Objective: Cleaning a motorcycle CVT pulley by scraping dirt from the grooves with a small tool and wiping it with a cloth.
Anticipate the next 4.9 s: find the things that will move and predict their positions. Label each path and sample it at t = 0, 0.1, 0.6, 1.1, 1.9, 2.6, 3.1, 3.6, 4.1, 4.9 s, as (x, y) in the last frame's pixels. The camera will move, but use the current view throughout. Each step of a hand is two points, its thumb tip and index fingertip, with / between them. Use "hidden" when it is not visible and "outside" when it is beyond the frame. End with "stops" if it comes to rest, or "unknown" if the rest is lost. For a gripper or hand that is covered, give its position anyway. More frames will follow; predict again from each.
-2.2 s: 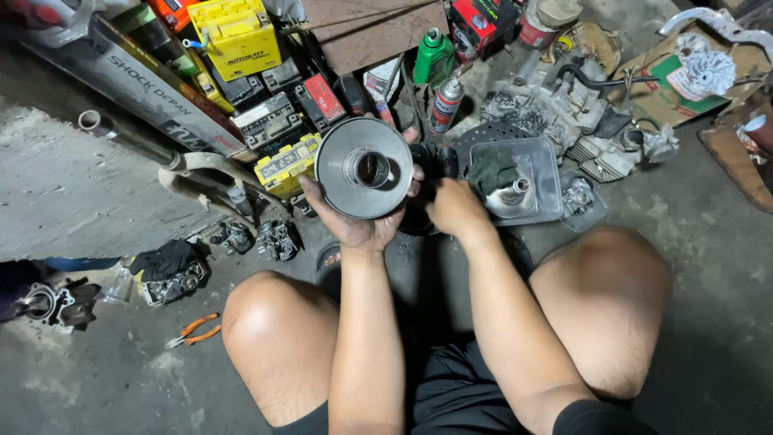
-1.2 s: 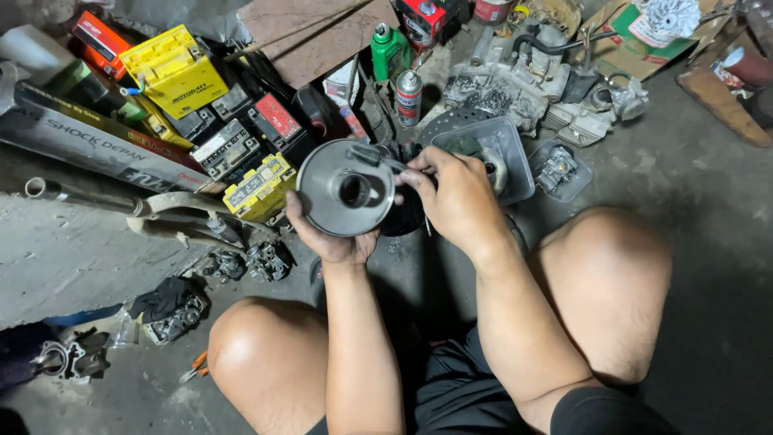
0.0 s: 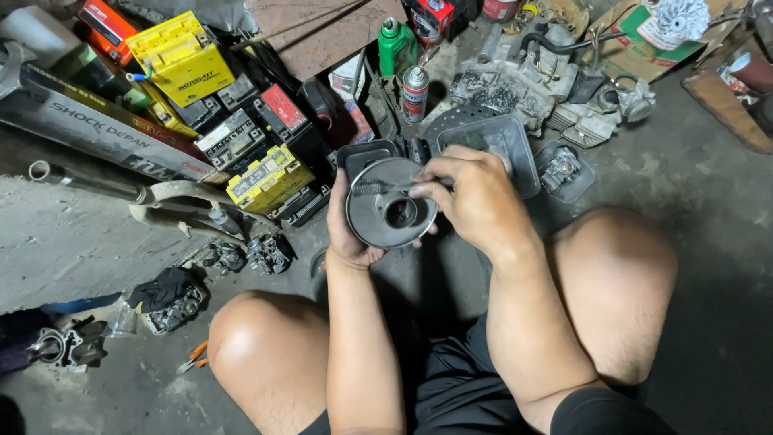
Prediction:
round metal CVT pulley half: (391, 203) (392, 206) (388, 204) (340, 182) (330, 173) (321, 177) (327, 179) (325, 181) (332, 174) (349, 172)
small dark cleaning brush: (399, 188) (407, 188) (407, 180) (401, 189) (351, 209) (384, 167) (390, 209) (391, 177) (391, 171) (362, 183)
left hand: (331, 166)/(406, 167) (328, 173)/(405, 172) (338, 171)/(405, 172) (280, 190)/(326, 143) (280, 197)/(307, 134) (275, 202)/(293, 139) (313, 207)/(295, 143) (290, 206)/(304, 156) (269, 189)/(317, 134) (306, 184)/(316, 141)
right hand: (417, 188)/(423, 183) (422, 190)/(427, 183) (426, 184)/(435, 178) (420, 195)/(425, 188) (369, 217)/(373, 211) (397, 179)/(402, 172) (408, 216)/(409, 217) (405, 188)/(412, 182) (407, 184)/(412, 178) (378, 197)/(386, 191)

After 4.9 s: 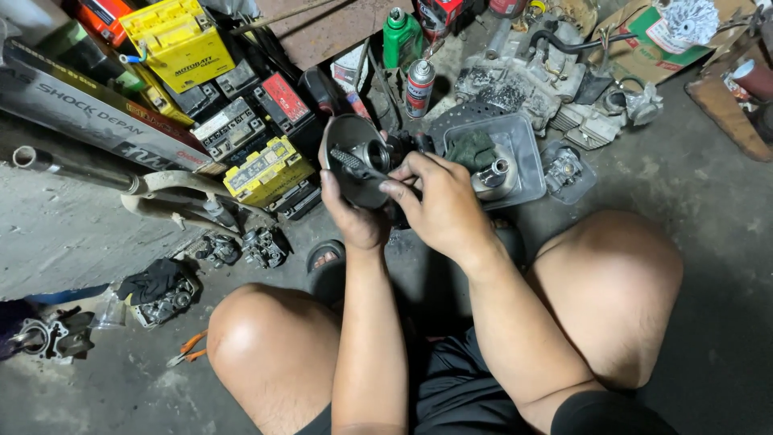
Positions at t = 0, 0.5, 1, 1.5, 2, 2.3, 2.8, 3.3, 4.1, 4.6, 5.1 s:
round metal CVT pulley half: (359, 161) (381, 176) (389, 181) (387, 180) (381, 182) (380, 180) (351, 166) (342, 165) (342, 167) (352, 164) (379, 154)
small dark cleaning brush: (373, 173) (425, 142) (425, 149) (425, 164) (431, 164) (431, 155) (414, 179) (417, 171) (400, 203) (400, 208) (400, 214)
left hand: (315, 171)/(326, 127) (322, 158)/(382, 133) (331, 158)/(398, 141) (331, 161)/(399, 147) (328, 164)/(381, 151) (320, 167)/(373, 153) (298, 162)/(336, 128) (294, 180)/(313, 135) (298, 183)/(321, 143) (310, 174)/(332, 140) (363, 158)/(364, 113)
right hand: (389, 188)/(398, 182) (440, 148)/(446, 146) (436, 153)/(446, 153) (442, 168)/(450, 166) (450, 170)/(457, 169) (446, 163)/(455, 158) (431, 185)/(434, 181) (425, 181)/(431, 175) (402, 212)/(404, 211) (396, 187)/(399, 181) (395, 147)/(391, 133)

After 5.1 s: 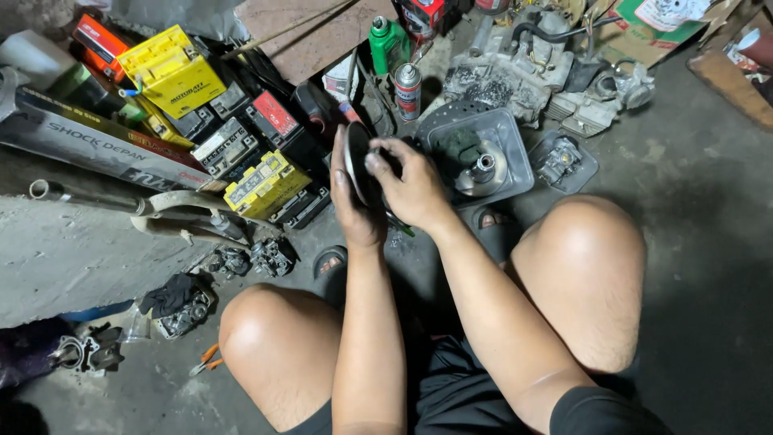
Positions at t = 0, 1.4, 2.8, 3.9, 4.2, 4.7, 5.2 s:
round metal CVT pulley half: (360, 167) (397, 117) (322, 170) (356, 180) (354, 184) (349, 186) (342, 178)
small dark cleaning brush: (395, 222) (395, 222) hidden (406, 179) (399, 176) (390, 188) (403, 170)
left hand: (342, 172)/(342, 130) (347, 129)/(354, 122) (253, 166)/(311, 108) (349, 166)/(354, 130) (340, 159)/(347, 133) (333, 160)/(334, 137) (340, 166)/(324, 123)
right hand: (374, 160)/(372, 146) (416, 93)/(397, 95) (406, 207)/(407, 211) (425, 183)/(425, 180) (412, 180)/(410, 174) (405, 190)/(404, 190) (428, 177)/(427, 178)

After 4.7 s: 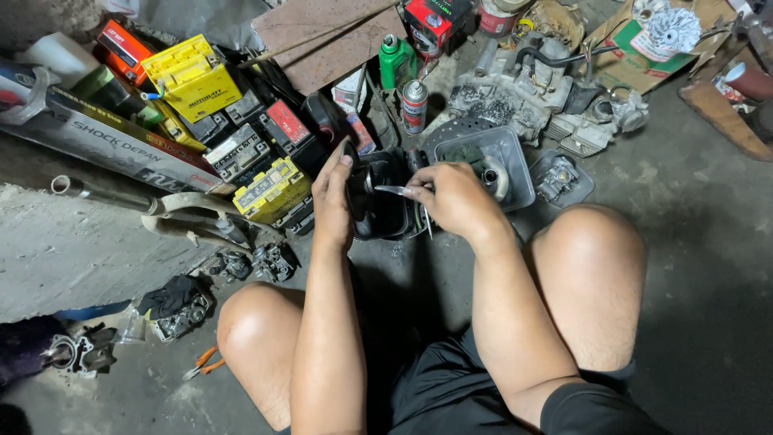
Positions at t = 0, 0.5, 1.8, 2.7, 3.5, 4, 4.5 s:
round metal CVT pulley half: (359, 187) (353, 178) (383, 180) (368, 169) (352, 169) stops
small dark cleaning brush: (399, 190) (412, 173) (427, 121) (406, 175) (398, 173) (370, 179) (380, 162)
left hand: (346, 162)/(346, 140) (352, 166)/(339, 127) (351, 166)/(390, 164) (351, 165)/(362, 141) (317, 162)/(348, 146) (301, 161)/(348, 146) (301, 156)/(356, 141)
right hand: (413, 192)/(412, 193) (435, 180)/(434, 182) (428, 147)/(419, 137) (413, 178)/(413, 177) (412, 177)/(411, 177) (399, 186)/(395, 191) (398, 172)/(389, 182)

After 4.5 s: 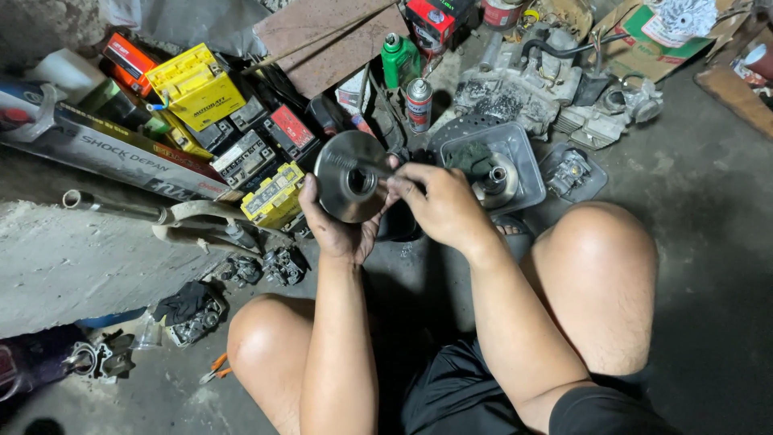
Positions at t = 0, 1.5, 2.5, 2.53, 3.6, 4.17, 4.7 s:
round metal CVT pulley half: (353, 176) (329, 177) (317, 177) (319, 177) (323, 176) (355, 180) (347, 176)
small dark cleaning brush: (377, 170) (381, 170) (392, 178) (394, 177) (384, 169) (384, 155) (368, 214)
left hand: (299, 166)/(354, 149) (272, 183)/(325, 152) (260, 187)/(318, 148) (261, 186)/(319, 147) (263, 191)/(318, 149) (311, 169)/(356, 160) (294, 169)/(352, 153)
right hand: (398, 178)/(389, 188) (409, 179)/(403, 191) (418, 185)/(411, 199) (418, 184)/(410, 197) (404, 179)/(401, 187) (401, 173)/(398, 184) (392, 210)/(393, 218)

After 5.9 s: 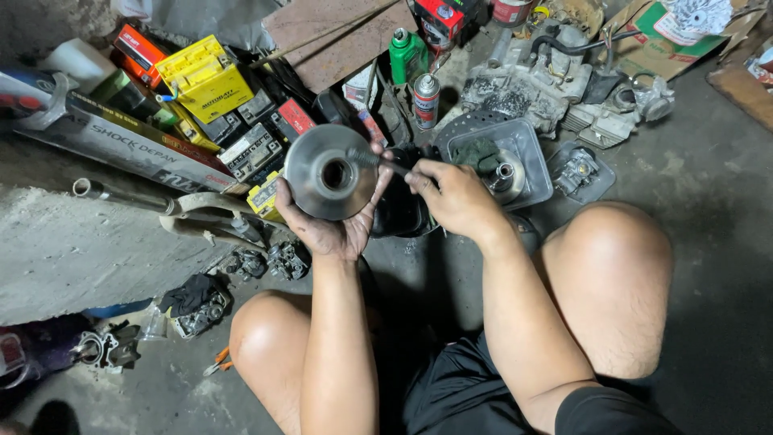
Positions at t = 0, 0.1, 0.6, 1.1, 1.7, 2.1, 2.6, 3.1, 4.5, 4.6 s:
round metal CVT pulley half: (331, 173) (345, 175) (355, 173) (348, 160) (318, 153) (308, 156) (306, 161) (320, 159) (331, 159) (329, 159)
small dark cleaning brush: (390, 166) (389, 154) (391, 144) (395, 142) (426, 166) (419, 171) (409, 178) (375, 183) (382, 175) (379, 186)
left hand: (272, 178)/(329, 142) (291, 169)/(348, 144) (311, 170)/(355, 146) (302, 163)/(343, 135) (259, 164)/(322, 116) (246, 171)/(308, 116) (241, 174)/(300, 118) (260, 171)/(315, 120) (268, 169)/(331, 121) (267, 169)/(331, 121)
right hand: (418, 177)/(411, 191) (415, 173)/(408, 186) (412, 167)/(403, 183) (413, 161)/(405, 178) (434, 182)/(429, 173) (415, 219)/(414, 205) (413, 180)/(421, 187) (390, 188)/(383, 194) (394, 180)/(391, 187) (389, 191)/(389, 196)

